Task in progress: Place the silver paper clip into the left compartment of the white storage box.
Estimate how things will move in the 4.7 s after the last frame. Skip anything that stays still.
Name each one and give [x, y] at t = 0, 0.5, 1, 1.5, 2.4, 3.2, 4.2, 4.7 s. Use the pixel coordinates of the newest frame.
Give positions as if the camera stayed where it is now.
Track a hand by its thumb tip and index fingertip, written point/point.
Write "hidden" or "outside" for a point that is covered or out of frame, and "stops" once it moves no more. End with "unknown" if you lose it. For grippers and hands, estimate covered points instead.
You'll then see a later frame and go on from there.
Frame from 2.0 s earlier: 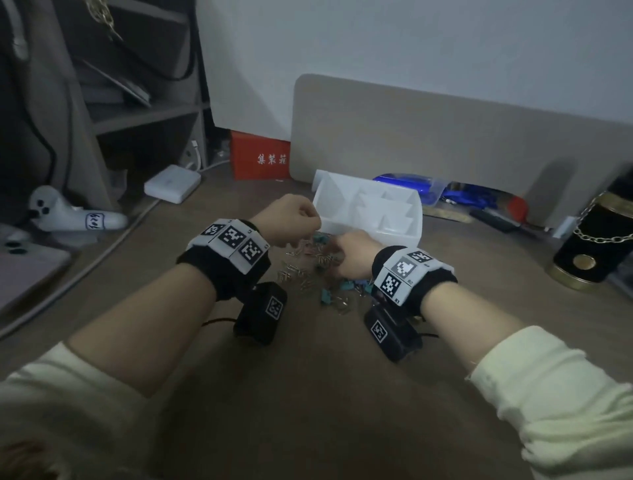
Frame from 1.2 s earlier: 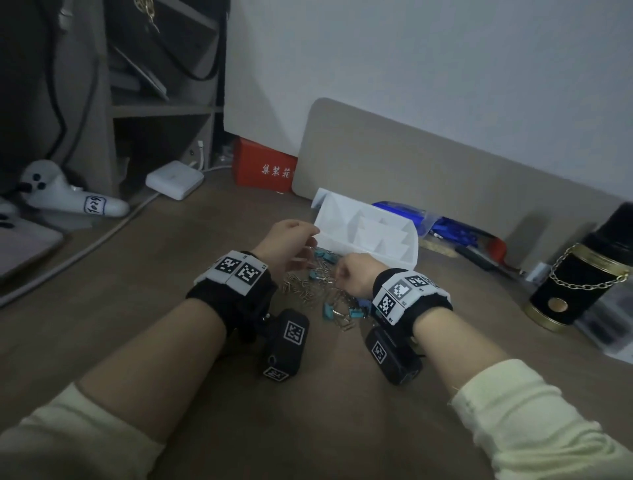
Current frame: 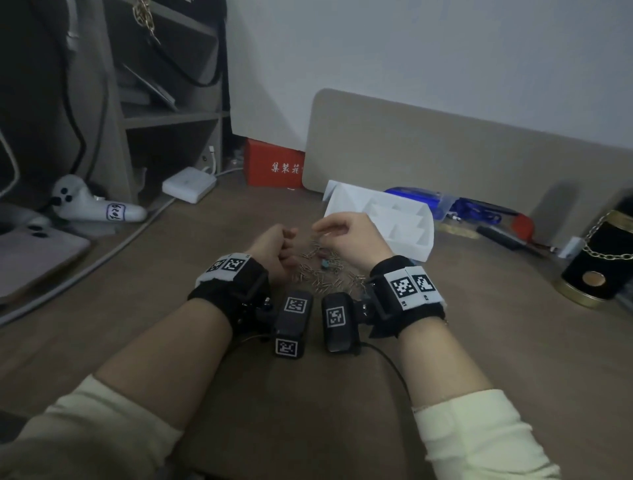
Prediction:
bunch of silver paper clips: hidden hidden hidden hidden hidden hidden [279, 240] [290, 246]
left hand: [292, 236]/[295, 232] [297, 232]/[302, 234] [301, 236]/[305, 234] [303, 236]/[307, 235] [305, 232]/[316, 232] [297, 233]/[300, 230] [283, 224]/[294, 224] [290, 225]/[304, 222]
right hand: [321, 238]/[311, 227] [315, 286]/[305, 261] [309, 287]/[308, 258] [317, 272]/[315, 264] [323, 226]/[317, 226] [308, 216]/[301, 217] [307, 253]/[311, 252] [300, 214]/[304, 212]

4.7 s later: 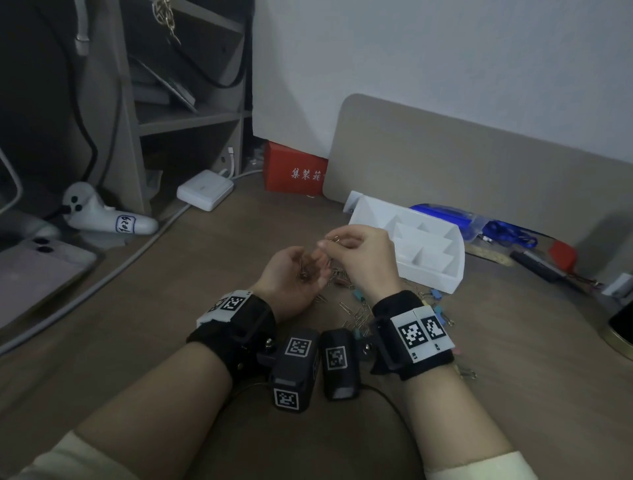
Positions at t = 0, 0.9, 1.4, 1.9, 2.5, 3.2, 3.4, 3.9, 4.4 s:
bunch of silver paper clips: [306, 273] [282, 266] [289, 266] [295, 271] [302, 283] [282, 270] [282, 270] [291, 266] [297, 269]
left hand: [307, 249]/[322, 248] [295, 248]/[304, 248] [301, 250]/[309, 251] [306, 249]/[313, 260] [317, 257]/[333, 279] [302, 245]/[295, 253] [301, 241]/[293, 253] [300, 243]/[307, 254] [310, 250]/[319, 259]
right hand: [319, 241]/[324, 240] [317, 266]/[318, 257] [307, 297]/[309, 288] [323, 287]/[322, 290] [319, 233]/[318, 235] [327, 267]/[323, 258] [322, 302]/[324, 282] [335, 294]/[333, 296] [338, 249]/[336, 251]

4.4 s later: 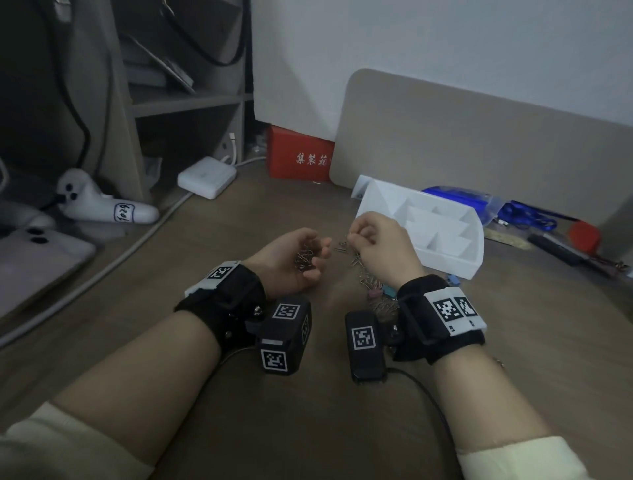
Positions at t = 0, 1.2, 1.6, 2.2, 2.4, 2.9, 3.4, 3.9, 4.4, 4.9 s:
bunch of silver paper clips: [307, 255] [311, 263] [311, 263] [317, 261] [317, 264] [323, 273] [332, 268] [330, 269] [330, 270] [334, 288]
left hand: [320, 235]/[330, 244] [330, 240]/[335, 251] [325, 232]/[334, 252] [340, 239]/[341, 253] [339, 248]/[340, 254] [347, 232]/[334, 256] [347, 253]/[342, 259] [345, 250]/[342, 259] [345, 251]/[346, 260] [359, 253]/[367, 287]
right hand: [350, 233]/[348, 236] [335, 226]/[333, 224] [331, 234]/[322, 232] [356, 233]/[343, 229] [368, 255]/[356, 247] [391, 321]/[369, 295] [381, 307]/[376, 298] [366, 316]/[365, 306] [365, 309]/[368, 311] [356, 252]/[363, 251]

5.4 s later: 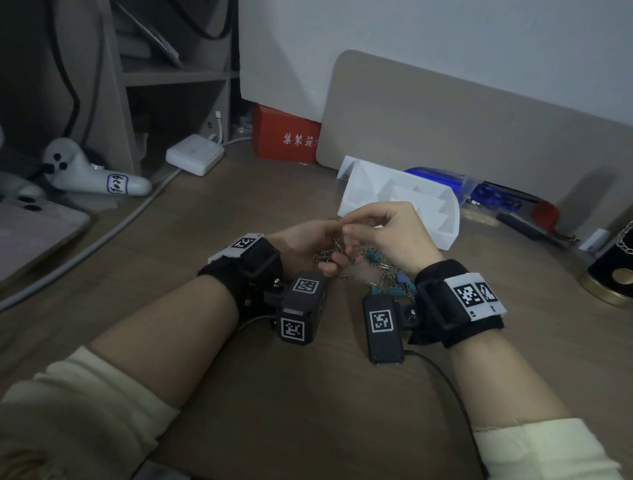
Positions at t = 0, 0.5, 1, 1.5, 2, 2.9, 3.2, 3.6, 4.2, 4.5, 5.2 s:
bunch of silver paper clips: [327, 252] [312, 239] [315, 238] [314, 238] [315, 240] [314, 238] [313, 239] [314, 237] [320, 240] [324, 247] [311, 233]
silver paper clip: hidden hidden hidden hidden hidden hidden hidden [347, 268] [353, 237] [359, 205] hidden
left hand: [353, 231]/[354, 243] [332, 222]/[325, 224] [335, 223]/[329, 226] [336, 224]/[330, 226] [335, 223]/[333, 227] [330, 219]/[332, 227] [331, 220]/[332, 227] [329, 218]/[334, 228] [330, 218]/[340, 230] [339, 219]/[357, 241] [326, 216]/[323, 222]
right hand: [344, 226]/[342, 221] [348, 262]/[357, 255] [348, 245]/[356, 247] [355, 237]/[354, 244] [372, 240]/[380, 225] [330, 269]/[337, 247] [340, 271]/[343, 262] [343, 269]/[348, 270] [360, 231]/[358, 237] [363, 206]/[363, 214] [342, 217]/[332, 216]

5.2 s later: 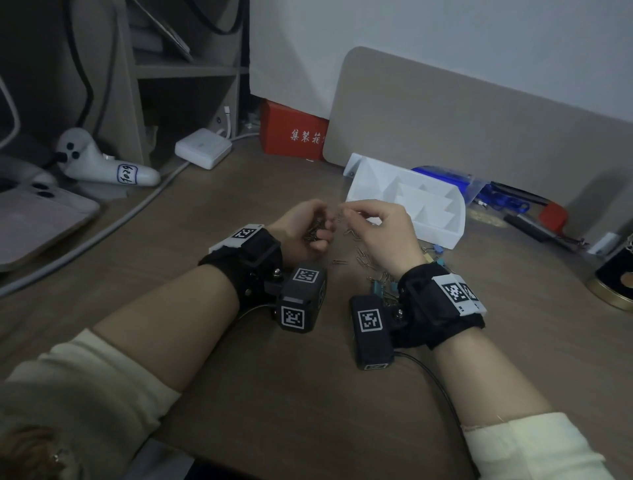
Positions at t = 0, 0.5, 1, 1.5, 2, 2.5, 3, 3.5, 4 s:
bunch of silver paper clips: [315, 228] [309, 225] [308, 226] [313, 227] [324, 238] [320, 230] [321, 230] [320, 230] [324, 234]
silver paper clip: [339, 262] [340, 264] [342, 264] [349, 228] [343, 217] hidden hidden hidden hidden
left hand: [331, 211]/[328, 216] [323, 204]/[323, 210] [326, 211]/[323, 214] [326, 203]/[326, 216] [349, 218]/[346, 231] [341, 214]/[331, 220] [341, 215]/[333, 220] [342, 215]/[333, 221] [346, 219]/[342, 226]
right hand: [346, 211]/[337, 210] [335, 262]/[344, 267] [339, 262]/[341, 265] [355, 222]/[353, 230] [352, 209]/[343, 216] [350, 258]/[351, 249] [365, 260]/[359, 262] [365, 262]/[361, 265] [355, 228]/[353, 233]

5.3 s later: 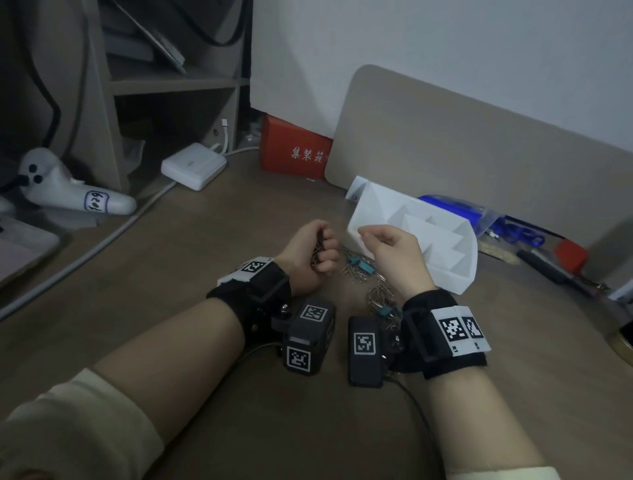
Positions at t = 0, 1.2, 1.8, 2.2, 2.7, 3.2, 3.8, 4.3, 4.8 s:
bunch of silver paper clips: [318, 247] [314, 251] [313, 249] [315, 250] [317, 247] [327, 257] [328, 257] hidden hidden
silver paper clip: hidden hidden hidden [342, 280] [346, 255] [346, 223] hidden hidden hidden
left hand: [332, 227]/[324, 236] [325, 225]/[320, 241] [324, 225]/[319, 241] [325, 226]/[322, 241] [330, 226]/[328, 240] [340, 231]/[346, 249] [347, 242]/[345, 251] [303, 214]/[293, 225] [294, 207]/[294, 221]
right hand: [364, 232]/[356, 227] [343, 271]/[343, 267] [341, 277]/[341, 261] [345, 278]/[348, 278] [349, 254]/[354, 262] [341, 219]/[351, 225] [339, 233]/[334, 237] [351, 229]/[344, 222] [336, 245]/[332, 234]

